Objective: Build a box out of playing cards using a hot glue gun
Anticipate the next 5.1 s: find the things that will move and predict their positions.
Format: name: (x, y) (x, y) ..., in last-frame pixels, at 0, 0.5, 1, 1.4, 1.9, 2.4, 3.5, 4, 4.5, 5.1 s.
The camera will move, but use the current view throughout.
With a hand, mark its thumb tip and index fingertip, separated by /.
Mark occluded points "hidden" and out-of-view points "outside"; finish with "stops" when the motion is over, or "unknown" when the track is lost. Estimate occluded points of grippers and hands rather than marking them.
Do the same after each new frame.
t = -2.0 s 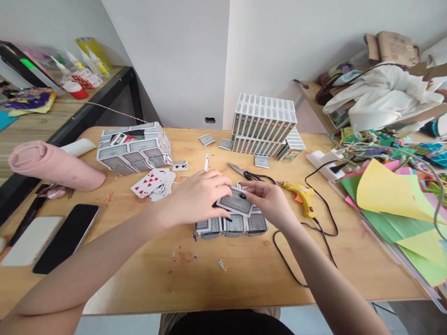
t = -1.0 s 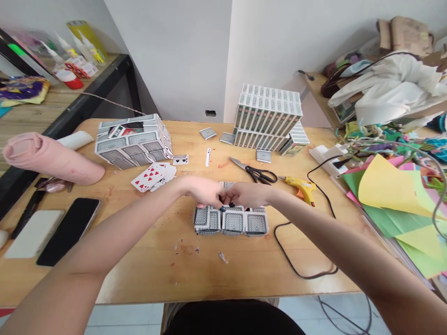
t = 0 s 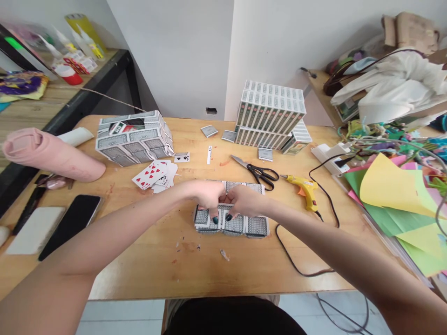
flat playing-card box: (232, 213) (232, 213) (232, 213) (235, 214) (233, 214) (231, 208) (232, 206) (226, 205) stops
grey-backed playing card: hidden hidden hidden hidden hidden hidden hidden (225, 175) (214, 167) (202, 120)
black-handled scissors: (256, 171) (256, 171) (256, 171) (256, 171) (256, 171) (256, 171) (256, 171) (256, 171) (256, 172) (258, 154)
left hand: (214, 221)/(217, 213) (216, 216)/(221, 217) (206, 206)/(205, 185) (224, 225)/(206, 192) (220, 216)/(200, 187) (218, 209)/(202, 177) (217, 207)/(217, 191) (219, 178)/(218, 185) (210, 174)/(210, 179) (199, 136)/(197, 145)
right hand: (231, 218)/(226, 213) (229, 220)/(230, 214) (228, 222)/(228, 213) (231, 215)/(223, 215) (227, 205)/(218, 207) (224, 197)/(216, 198) (226, 203)/(219, 201) (250, 168)/(243, 170) (265, 185)/(267, 184) (281, 164)/(252, 175)

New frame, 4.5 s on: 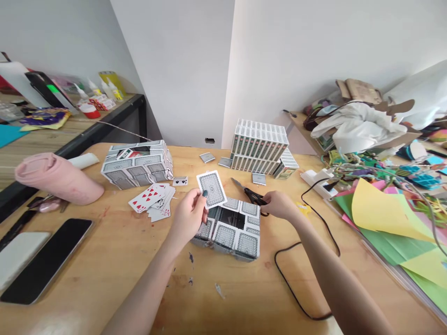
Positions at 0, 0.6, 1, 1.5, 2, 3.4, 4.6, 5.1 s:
grey-backed playing card: (212, 189) (203, 148) (193, 146) (191, 146) (204, 152) (197, 159) (201, 163) (207, 167)
black-handled scissors: (251, 195) (250, 176) (244, 177) (231, 192) (236, 192) (231, 196) (231, 198) (239, 197)
left hand: (208, 195)/(207, 201) (199, 161)/(197, 168) (190, 159)/(187, 172) (195, 160)/(195, 168) (206, 168)/(207, 173) (197, 159)/(200, 173) (202, 163)/(201, 177) (208, 167)/(206, 183)
right hand: (262, 209)/(263, 207) (268, 183)/(246, 195) (265, 208)/(236, 198) (243, 203)/(223, 212) (242, 208)/(227, 210) (225, 207)/(228, 215) (235, 214)/(229, 223) (243, 211)/(237, 224)

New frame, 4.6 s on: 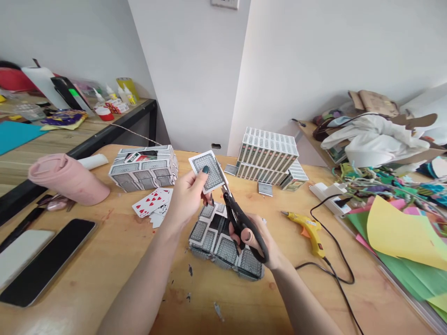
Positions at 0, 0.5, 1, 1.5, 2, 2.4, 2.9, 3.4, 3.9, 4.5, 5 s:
grey-backed playing card: (207, 172) (214, 177) (217, 179) (231, 190) (229, 189) (236, 188) (230, 224) (231, 232) hidden hidden hidden
black-handled scissors: (238, 217) (246, 217) (249, 218) (253, 210) (256, 201) (254, 211) stops
left hand: (209, 173)/(206, 188) (215, 177)/(211, 194) (216, 178)/(212, 198) (232, 190)/(229, 212) (231, 188)/(227, 206) (234, 192)/(231, 207) (216, 184)/(218, 176) (216, 257)/(223, 230) (218, 257)/(215, 239) (218, 238)/(211, 240) (212, 240)/(215, 226)
right hand: (241, 232)/(234, 239) (250, 230)/(242, 241) (255, 232)/(238, 239) (251, 221)/(242, 230) (247, 202)/(254, 215) (265, 199)/(259, 200) (245, 223)/(235, 230) (240, 238)/(223, 241) (229, 244)/(221, 243) (226, 244)/(226, 246) (226, 246)/(225, 246)

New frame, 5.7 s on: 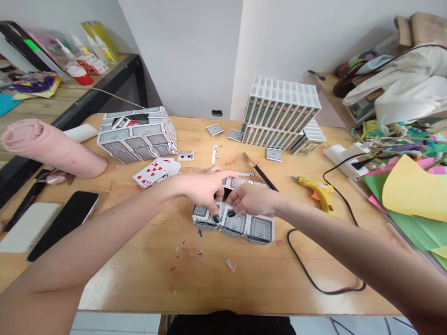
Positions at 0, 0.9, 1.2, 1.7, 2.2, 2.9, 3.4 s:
flat playing-card box: (234, 212) (238, 213) (238, 209) (239, 207) (239, 207) (239, 204) (240, 203)
left hand: (218, 215)/(230, 197) (215, 233)/(219, 209) (220, 222)/(219, 207) (226, 223)/(223, 204) stops
right hand: (233, 215)/(227, 214) (233, 219)/(228, 216) (236, 214)/(231, 212) (237, 213)/(232, 211) (235, 212)/(231, 211) (320, 201)/(330, 202) (321, 196)/(338, 204)

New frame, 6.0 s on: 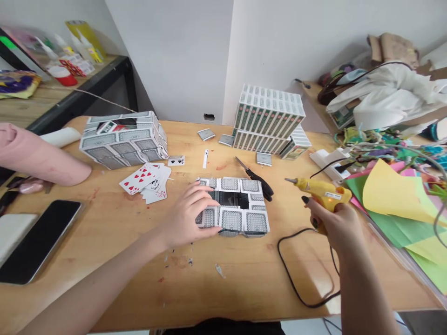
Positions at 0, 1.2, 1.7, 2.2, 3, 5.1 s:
yellow hot glue gun: (323, 195) (252, 205) (249, 198) (248, 198) (247, 200) (236, 183)
left hand: (218, 225)/(220, 208) (219, 228)/(219, 195) (219, 226)/(219, 192) (219, 225)/(219, 193) (220, 226)/(220, 194) (219, 231)/(217, 186)
right hand: (303, 202)/(307, 208) (253, 212)/(258, 207) (253, 207)/(255, 201) (254, 209)/(256, 205) (257, 212)/(257, 212) (250, 197)/(255, 185)

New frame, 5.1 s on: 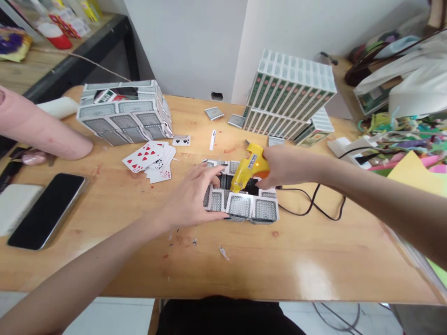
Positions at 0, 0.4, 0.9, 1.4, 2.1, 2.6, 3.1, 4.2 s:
yellow hot glue gun: (249, 166) (242, 164) (241, 165) (243, 165) (246, 165) (252, 162) (336, 165) (315, 197)
left hand: (226, 215)/(226, 168) (225, 214)/(219, 187) (226, 212)/(214, 190) (226, 214)/(215, 190) stops
right hand: (260, 183)/(267, 171) (254, 180)/(259, 167) (255, 171)/(260, 167) (250, 179)/(247, 160) (255, 172)/(258, 167) (260, 169)/(263, 162) (319, 177)/(327, 181) (359, 185)/(356, 181)

